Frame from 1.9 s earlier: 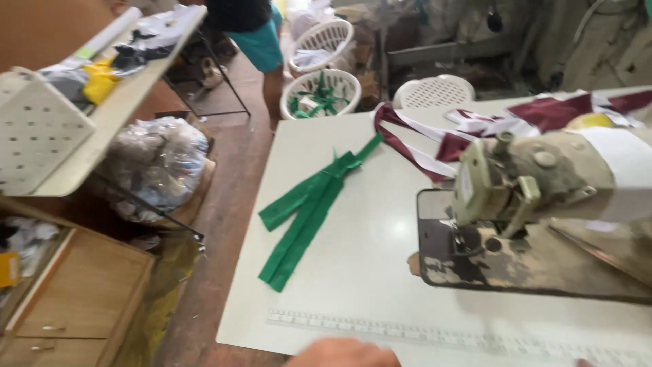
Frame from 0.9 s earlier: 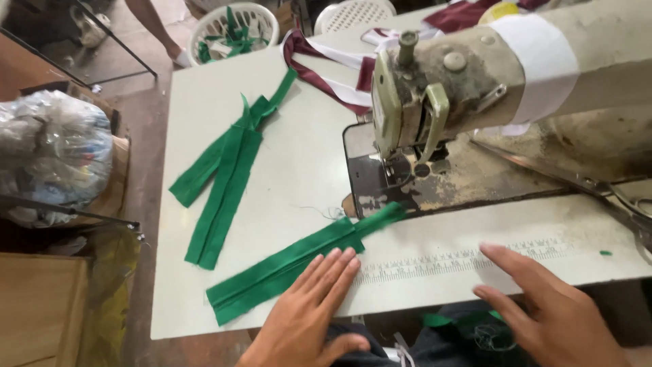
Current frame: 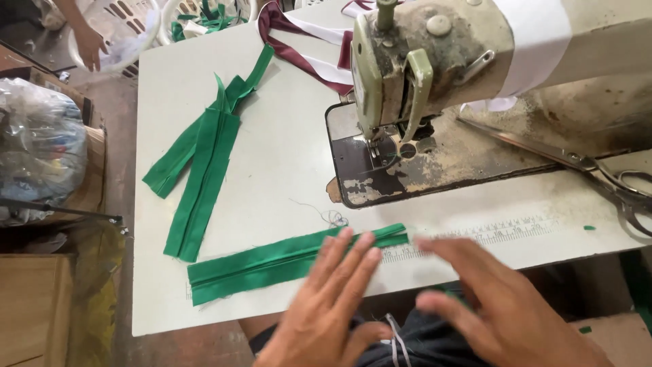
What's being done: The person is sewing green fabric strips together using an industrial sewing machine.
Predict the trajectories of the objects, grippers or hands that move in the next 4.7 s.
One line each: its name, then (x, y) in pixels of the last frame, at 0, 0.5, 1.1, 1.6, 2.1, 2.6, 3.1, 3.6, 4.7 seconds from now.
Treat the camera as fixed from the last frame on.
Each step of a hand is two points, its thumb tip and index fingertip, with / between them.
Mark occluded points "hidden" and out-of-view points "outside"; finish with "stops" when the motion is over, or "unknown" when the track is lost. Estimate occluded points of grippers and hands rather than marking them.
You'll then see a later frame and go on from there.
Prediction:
wide green fabric strip with narrow tail: (285, 261) (285, 261) (276, 251) (283, 245) (290, 244) (273, 206) (267, 159) (266, 164) (263, 168)
long narrow green fabric strip: (400, 279) (371, 265) (282, 268) (283, 263) (284, 264) (283, 294) (280, 261) (278, 263) (277, 266)
left hand: (398, 334)/(381, 247) (362, 271)/(362, 272) (374, 245)/(374, 228) (364, 242)/(377, 228) (369, 248)/(384, 234) (349, 211)/(376, 197) (357, 167)/(364, 163) (350, 171)/(363, 159) (349, 161)/(361, 148)
right hand: (425, 295)/(422, 231) (407, 276)/(398, 261) (397, 239)/(395, 206) (431, 236)/(406, 221) (426, 233)/(406, 220) (395, 195)/(392, 186) (433, 157)/(424, 155) (435, 161)/(414, 151) (423, 168)/(406, 162)

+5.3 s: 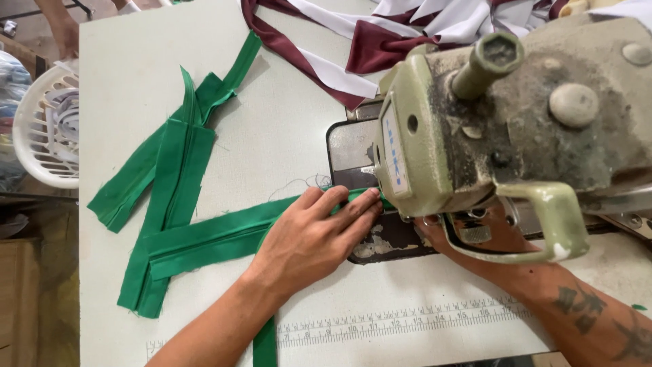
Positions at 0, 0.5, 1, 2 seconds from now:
long narrow green fabric strip: (265, 342) (265, 354) stops
right hand: (432, 200)/(414, 192) (438, 212)/(417, 199) (427, 208)/(413, 192) (436, 210)/(408, 206)

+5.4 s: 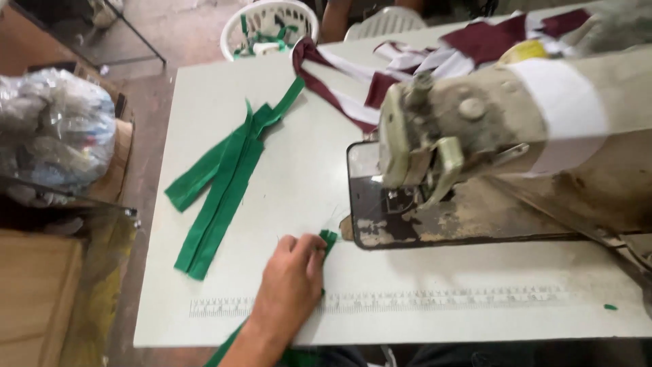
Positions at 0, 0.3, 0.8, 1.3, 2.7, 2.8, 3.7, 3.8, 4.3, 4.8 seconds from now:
wide green fabric strip with narrow tail: (324, 255) (349, 328) (369, 335) (349, 347) (259, 305) (257, 303) (190, 323) (172, 361) (211, 332) (236, 343)
long narrow green fabric strip: (226, 349) hidden hidden hidden hidden hidden (430, 277) (455, 251) (474, 238) (470, 224)
large metal scissors: (609, 242) (609, 242) hidden hidden hidden hidden hidden (573, 251) stops
left hand: (324, 254)/(326, 248) (344, 301)/(342, 275) (369, 309)/(349, 276) (356, 328)/(345, 287) (331, 276)/(319, 254) (324, 280)/(314, 260) (305, 356)/(335, 325) (316, 351)/(349, 324) (333, 312)/(353, 299) (350, 311)/(366, 291)

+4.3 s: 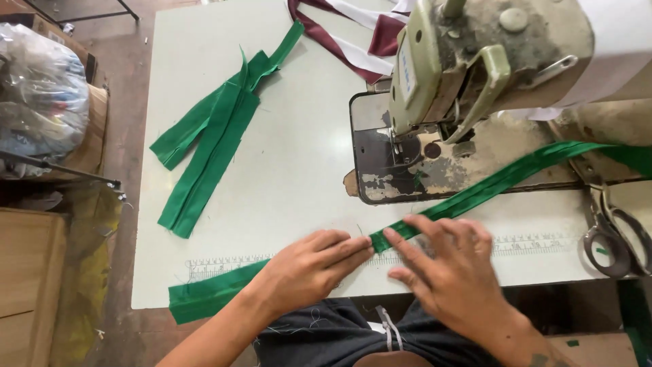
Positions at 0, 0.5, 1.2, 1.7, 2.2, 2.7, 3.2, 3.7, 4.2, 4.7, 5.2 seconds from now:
wide green fabric strip with narrow tail: (234, 285) (260, 296) (257, 297) (312, 309) (308, 297) (382, 296) (383, 288) (379, 292) (342, 283) (363, 278) (358, 280)
long narrow green fabric strip: (494, 186) (492, 170) (484, 188) (475, 201) (321, 296) (336, 358) (341, 347) (341, 341) (323, 346) (349, 337) (336, 333)
large metal scissors: (597, 192) (597, 192) (597, 192) (597, 192) (597, 192) (597, 192) (597, 192) (597, 192) (601, 213) (540, 303) (502, 260)
left hand: (354, 264)/(373, 250) (370, 262)/(385, 242) (370, 260)/(378, 246) (401, 257)/(388, 171) (279, 283)/(276, 241) (382, 268)/(389, 246) (385, 263)/(393, 241) (390, 270)/(393, 235) (369, 258)/(361, 248) (353, 243)/(363, 236) (356, 241)/(363, 237)
right hand: (392, 275)/(389, 234) (427, 228)/(457, 214) (396, 262)/(394, 249) (376, 280)/(393, 251) (374, 285)/(380, 241) (405, 243)/(389, 209) (397, 209)/(405, 203) (473, 208)/(482, 187) (607, 270)/(619, 216) outside/(583, 300) (583, 333)/(518, 259)

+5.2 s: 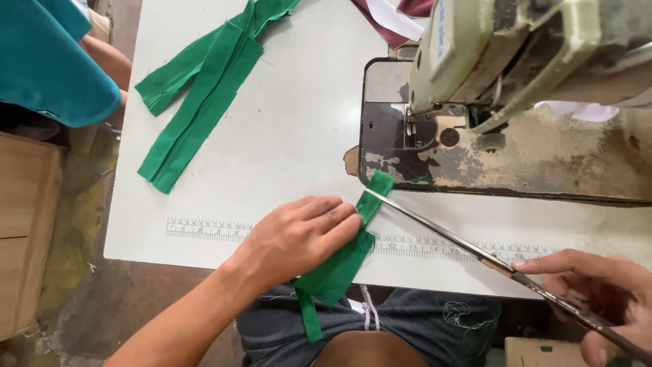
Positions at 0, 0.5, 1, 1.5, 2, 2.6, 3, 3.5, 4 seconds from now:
wide green fabric strip with narrow tail: (341, 265) (343, 264) (350, 273) (418, 278) (415, 270) (411, 286) (402, 284) (418, 258) (420, 257)
long narrow green fabric strip: (309, 316) (307, 303) (310, 317) (369, 320) (450, 281) (456, 338) (429, 307) (445, 315) (448, 314)
large metal scissors: (501, 267) (482, 260) (551, 263) (603, 178) stops
left hand: (347, 223)/(355, 220) (350, 223)/(358, 216) (355, 237)/(367, 230) (400, 249)/(410, 235) (415, 255)/(409, 213) (415, 279)/(408, 245) (414, 270)/(405, 240) (423, 235)/(423, 192) (423, 228)/(422, 184)
right hand: (570, 356)/(517, 266) (529, 347)/(496, 267) (580, 325)/(558, 259) (507, 266)/(506, 198) (482, 300)/(483, 288) (483, 227)/(500, 197) (440, 164)/(450, 140) (434, 162)/(420, 144) (430, 190)/(422, 163)

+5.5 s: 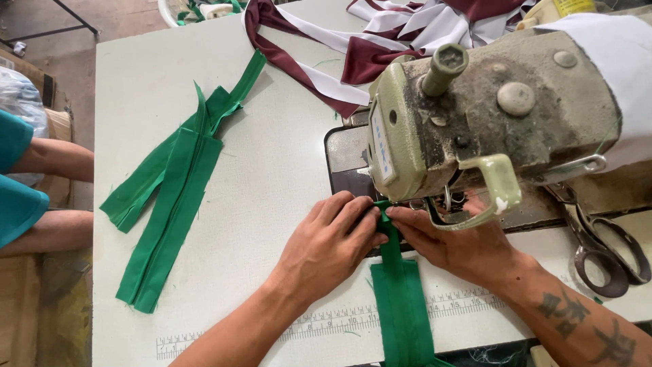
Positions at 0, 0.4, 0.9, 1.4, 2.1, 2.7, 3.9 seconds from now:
wide green fabric strip with narrow tail: (399, 301) (398, 303) (397, 306) (398, 308) (398, 316) (399, 318) (276, 225)
long narrow green fabric strip: (440, 363) outside outside outside outside outside (228, 241)
left hand: (382, 233)/(378, 214) (382, 230)/(372, 228) (377, 217)/(378, 208) (377, 209)/(377, 206) (373, 220)/(379, 216) (389, 289)/(377, 241) (383, 258)/(382, 223)
right hand: (416, 225)/(390, 213) (400, 221)/(393, 210) (391, 210)/(384, 203) (398, 212)/(390, 204) (403, 228)/(396, 223) (408, 248)/(392, 229) (407, 237)/(391, 219)

